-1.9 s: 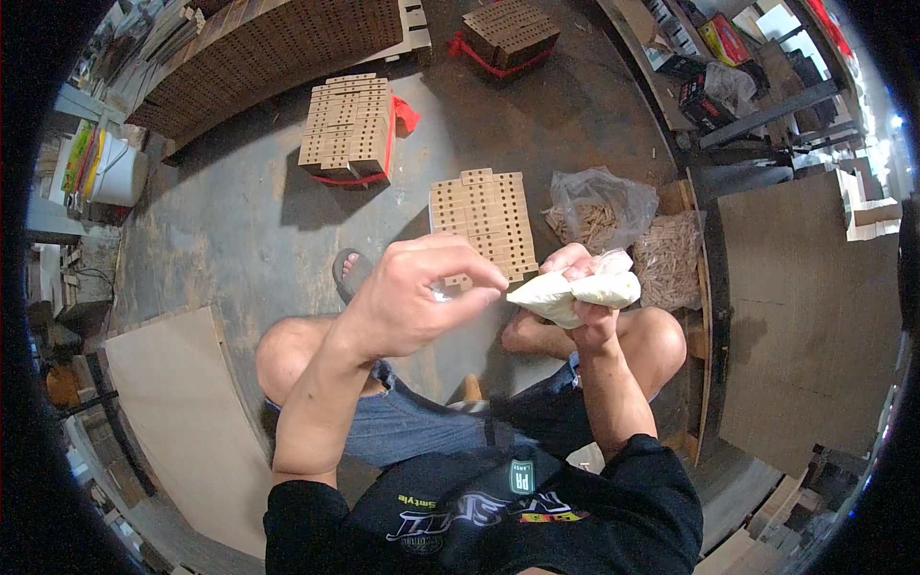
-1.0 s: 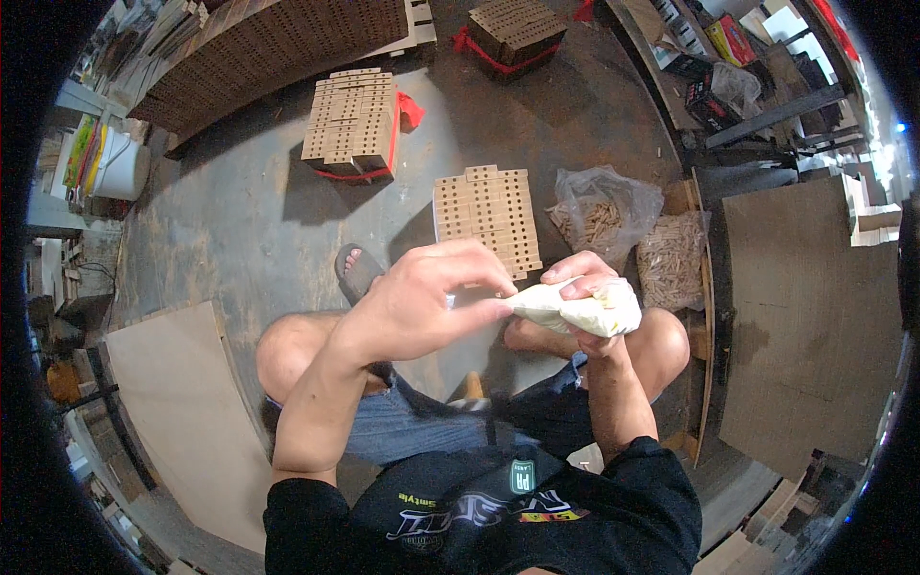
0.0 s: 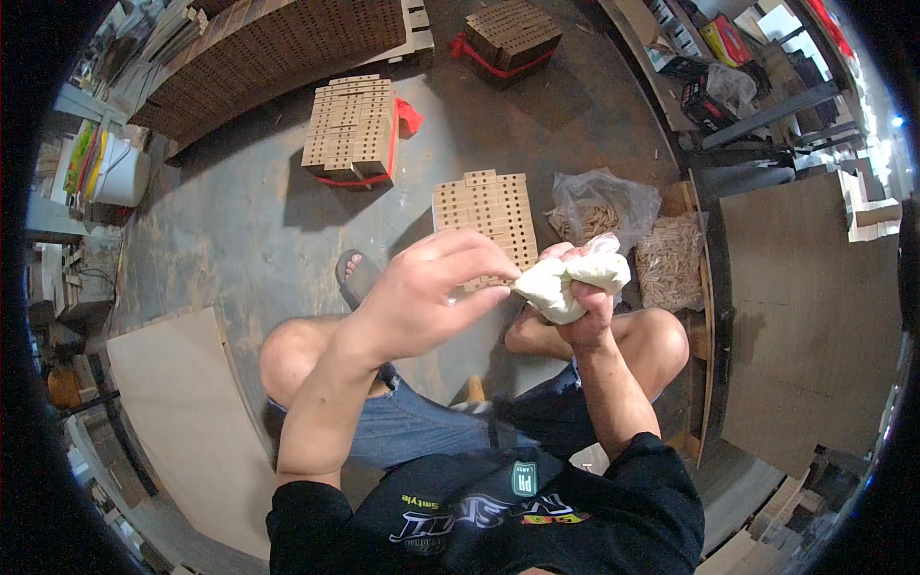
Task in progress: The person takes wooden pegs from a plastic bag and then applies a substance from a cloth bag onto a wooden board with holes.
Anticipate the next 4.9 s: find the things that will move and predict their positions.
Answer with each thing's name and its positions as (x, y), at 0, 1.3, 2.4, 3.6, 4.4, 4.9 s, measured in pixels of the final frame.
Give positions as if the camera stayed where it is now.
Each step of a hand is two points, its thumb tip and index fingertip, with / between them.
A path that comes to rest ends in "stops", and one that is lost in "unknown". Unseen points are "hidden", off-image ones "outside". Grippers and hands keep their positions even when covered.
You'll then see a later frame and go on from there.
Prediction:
pale cream piping bag of glue: (571, 280) (562, 266) (512, 171) (514, 174) (523, 171) (544, 175)
left hand: (501, 294)/(510, 275) (496, 277)/(498, 258) (413, 257)/(413, 241) (398, 258)/(392, 252) stops
right hand: (577, 294)/(565, 254) (587, 239)/(553, 233) (509, 160)/(514, 157) (504, 168)/(514, 163) (516, 163)/(525, 159) (548, 161)/(544, 162)

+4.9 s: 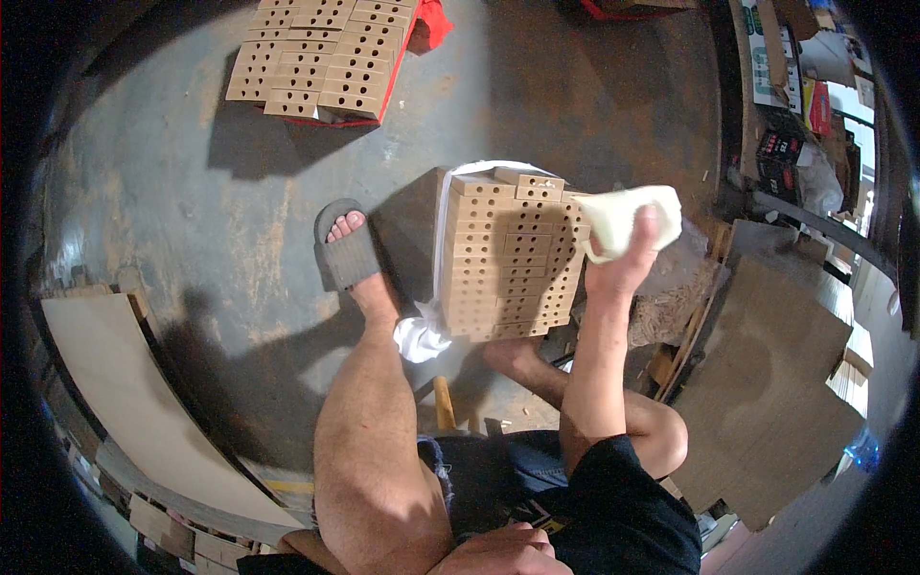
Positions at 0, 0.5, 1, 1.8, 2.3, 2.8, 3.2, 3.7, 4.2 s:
pale cream piping bag of glue: (628, 217) (612, 230) (727, 313) (709, 430) (604, 291) (579, 262) (595, 266) (631, 221) (617, 209)
left hand: (375, 232)/(369, 227) (423, 327)/(426, 320) (476, 572)/(487, 548) (444, 372)/(440, 375) (537, 185)/(513, 146) (516, 161)/(502, 133) (492, 164)/(485, 140) (472, 162)/(462, 141) (466, 158)/(454, 142)
right hand: (647, 210)/(631, 191) (648, 218)/(632, 197) (759, 313)/(764, 296) (736, 423)/(740, 417) (633, 286)/(615, 264) (608, 258)/(583, 240) (629, 258)/(610, 227) (632, 217)/(634, 205) (612, 200)/(617, 192)

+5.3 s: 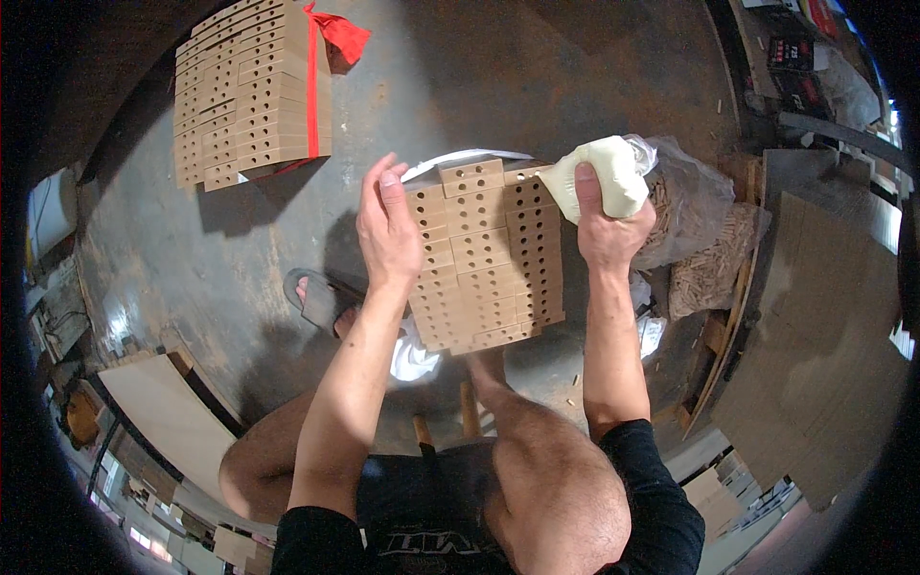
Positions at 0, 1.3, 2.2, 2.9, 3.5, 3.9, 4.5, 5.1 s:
pale cream piping bag of glue: (597, 175) (636, 225) (551, 185) (532, 187) (538, 194) (497, 188) (492, 194) (469, 192)
right hand: (578, 168)/(594, 155) (671, 212)/(640, 181) (527, 179)/(540, 164) (505, 185)/(523, 164) (510, 191)/(529, 167) (471, 191)/(486, 164) (457, 201)/(479, 170) (435, 198)/(452, 172)

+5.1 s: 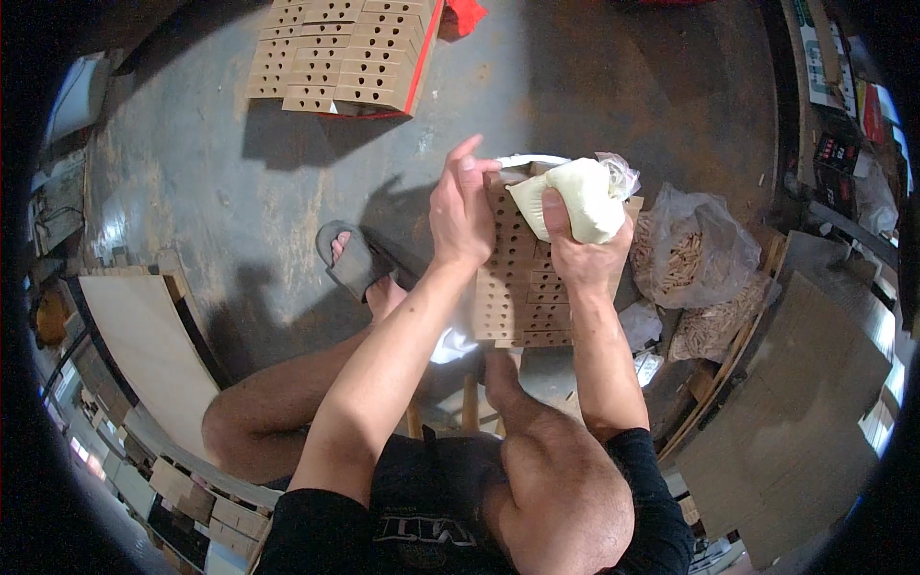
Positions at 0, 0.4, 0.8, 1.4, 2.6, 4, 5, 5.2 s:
pale cream piping bag of glue: (574, 198) (618, 226) (645, 236) (583, 219) (564, 213) (581, 232) (586, 244) (576, 242)
left hand: (469, 154)/(475, 138) (473, 155)/(478, 135) (480, 197)/(479, 165) (485, 225)/(469, 186) stops
right hand: (540, 194)/(562, 175) (623, 217)/(622, 187) (668, 233)/(647, 200) (559, 214)/(577, 196) (535, 213)/(555, 188) (559, 230)/(580, 207) (569, 234)/(582, 221) (555, 235)/(572, 220)

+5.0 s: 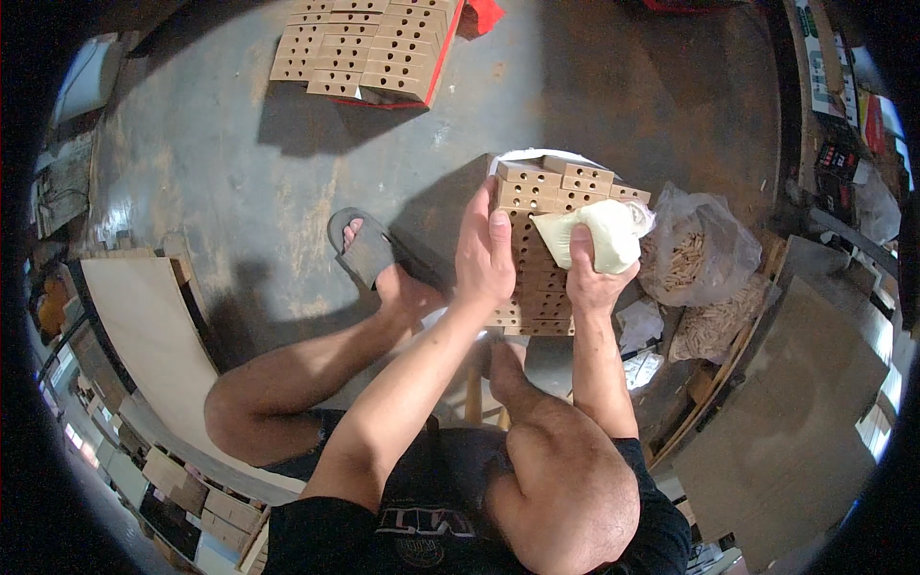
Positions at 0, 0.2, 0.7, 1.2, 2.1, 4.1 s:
pale cream piping bag of glue: (592, 234) (583, 232) (583, 237) (563, 228) (611, 306) (626, 262)
right hand: (576, 224)/(589, 213) (564, 225)/(580, 211) (557, 237)/(582, 213) (535, 223)/(555, 208) (648, 296)/(619, 285) (630, 263)/(617, 225)

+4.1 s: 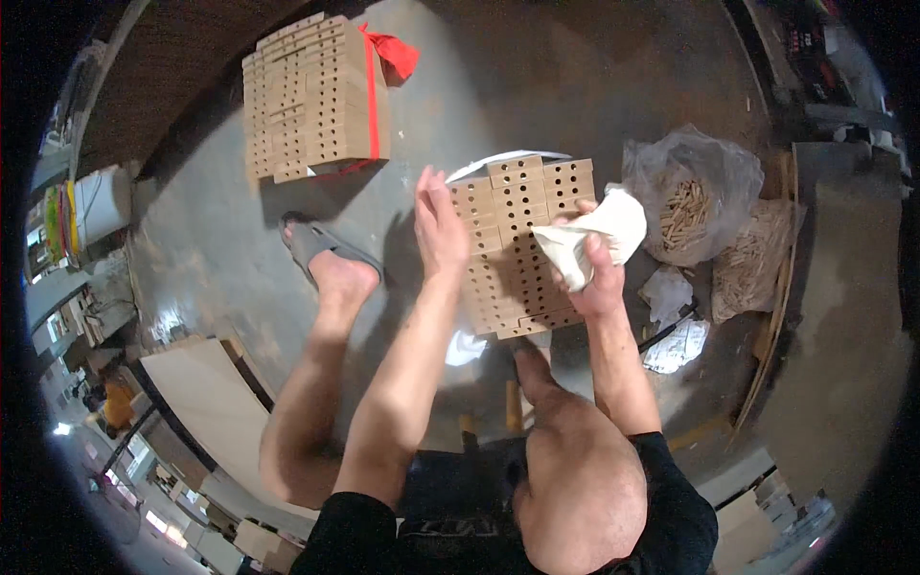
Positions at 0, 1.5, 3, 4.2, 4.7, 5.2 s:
pale cream piping bag of glue: (594, 236) (591, 182) (593, 200) (587, 211) (582, 212) (574, 218)
right hand: (593, 235)/(577, 202) (581, 174)/(587, 161) (578, 189)/(587, 175) (566, 207)/(580, 192) (566, 206)/(576, 192) (555, 215)/(568, 199)

